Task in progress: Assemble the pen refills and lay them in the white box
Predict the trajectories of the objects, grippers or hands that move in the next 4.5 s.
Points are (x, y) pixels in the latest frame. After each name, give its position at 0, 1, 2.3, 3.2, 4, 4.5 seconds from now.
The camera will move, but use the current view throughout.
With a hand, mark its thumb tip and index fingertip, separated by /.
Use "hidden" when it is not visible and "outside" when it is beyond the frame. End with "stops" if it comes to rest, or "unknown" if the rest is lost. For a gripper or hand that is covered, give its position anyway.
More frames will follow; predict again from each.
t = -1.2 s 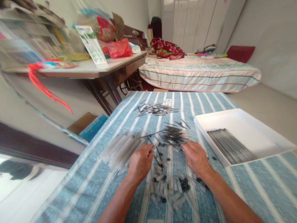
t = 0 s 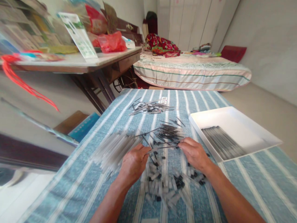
translucent pen barrel: (147, 153) (158, 156) (155, 159) (158, 168) (160, 168) (161, 170)
black pen refill: (167, 147) (175, 148) (166, 157) (164, 161) hidden hidden
left hand: (148, 154)/(152, 152) (157, 161)/(157, 161) (157, 164)/(155, 165) (162, 174)/(159, 174) (162, 176)/(159, 175) (164, 178)/(158, 176)
right hand: (183, 147)/(177, 149) (177, 150)/(176, 149) (168, 159)/(166, 161) (170, 162)/(168, 161) (169, 163)/(167, 161) (169, 160)/(174, 172)

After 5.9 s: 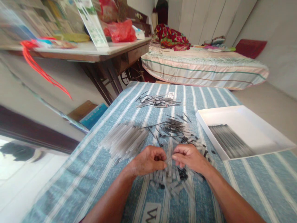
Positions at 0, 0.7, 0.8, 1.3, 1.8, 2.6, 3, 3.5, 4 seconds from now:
translucent pen barrel: (166, 161) (168, 160) (168, 159) (158, 146) (154, 142) (158, 144) (158, 145) (159, 146) (160, 144)
left hand: (168, 167)/(163, 165) (165, 165)/(165, 165) (165, 163)/(165, 165) (160, 148)/(158, 150) (158, 140)/(155, 142) (158, 141)/(157, 142) (157, 141)/(157, 143) (158, 142)/(157, 144) (160, 141)/(159, 144)
right hand: (172, 155)/(175, 161) (172, 150)/(180, 160) (172, 149)/(180, 159) (179, 162)/(184, 164) (180, 163)/(181, 165) (173, 161)/(176, 162) (173, 155)/(174, 159) (173, 155)/(174, 158) (172, 153)/(172, 154)

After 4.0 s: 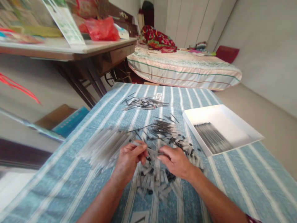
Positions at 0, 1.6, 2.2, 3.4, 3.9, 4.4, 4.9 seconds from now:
translucent pen barrel: hidden hidden (129, 140) (129, 141) (138, 149) (141, 151) (145, 154)
left hand: (147, 146)/(145, 149) (142, 149)/(142, 150) (131, 147)/(133, 147) (130, 150)/(131, 149) (139, 152)/(140, 152) (142, 154)/(143, 153) (145, 159)/(146, 161)

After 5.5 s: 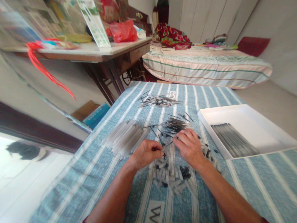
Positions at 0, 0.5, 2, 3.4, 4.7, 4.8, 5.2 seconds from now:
translucent pen barrel: (161, 150) (159, 139) (162, 146) (168, 155) stops
black pen refill: (168, 144) (173, 135) (170, 142) hidden hidden hidden hidden
left hand: (163, 155)/(164, 157) (161, 145)/(161, 143) (165, 152)/(167, 152) (169, 157)/(169, 164) (172, 160)/(171, 164) stops
right hand: (176, 142)/(172, 141) (179, 142)/(172, 138) (175, 147)/(174, 143) (173, 152)/(176, 158) (174, 153)/(178, 162) stops

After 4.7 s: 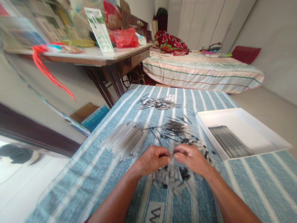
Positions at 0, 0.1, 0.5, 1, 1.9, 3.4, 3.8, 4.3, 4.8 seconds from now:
translucent pen barrel: (169, 157) (169, 157) (170, 158) (170, 157) (161, 143) (163, 145) stops
left hand: (172, 161)/(171, 165) (172, 161)/(171, 165) (172, 161)/(170, 165) (170, 161)/(170, 165) (166, 148)/(165, 150) (161, 141)/(161, 143) stops
right hand: (174, 154)/(178, 163) (173, 154)/(179, 163) (174, 153)/(179, 163) (173, 155)/(179, 162) (196, 150)/(197, 153) (181, 160)/(182, 161) (177, 159)/(181, 160) (174, 159)/(177, 161) (173, 156)/(175, 159)

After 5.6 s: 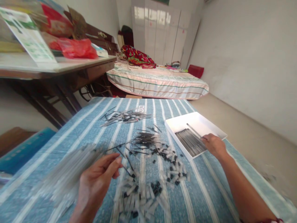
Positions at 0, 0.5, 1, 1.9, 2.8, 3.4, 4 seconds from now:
translucent pen barrel: hidden hidden (101, 162) (116, 161) (127, 171) (131, 177) (136, 173)
black pen refill: hidden hidden hidden hidden (163, 156) (157, 162) (146, 164)
left hand: (121, 160)/(119, 156) (82, 158)/(82, 156) (101, 167)/(102, 165) (113, 168)/(112, 169) (130, 171)/(133, 172) (134, 176)/(137, 177) (137, 177)/(139, 181)

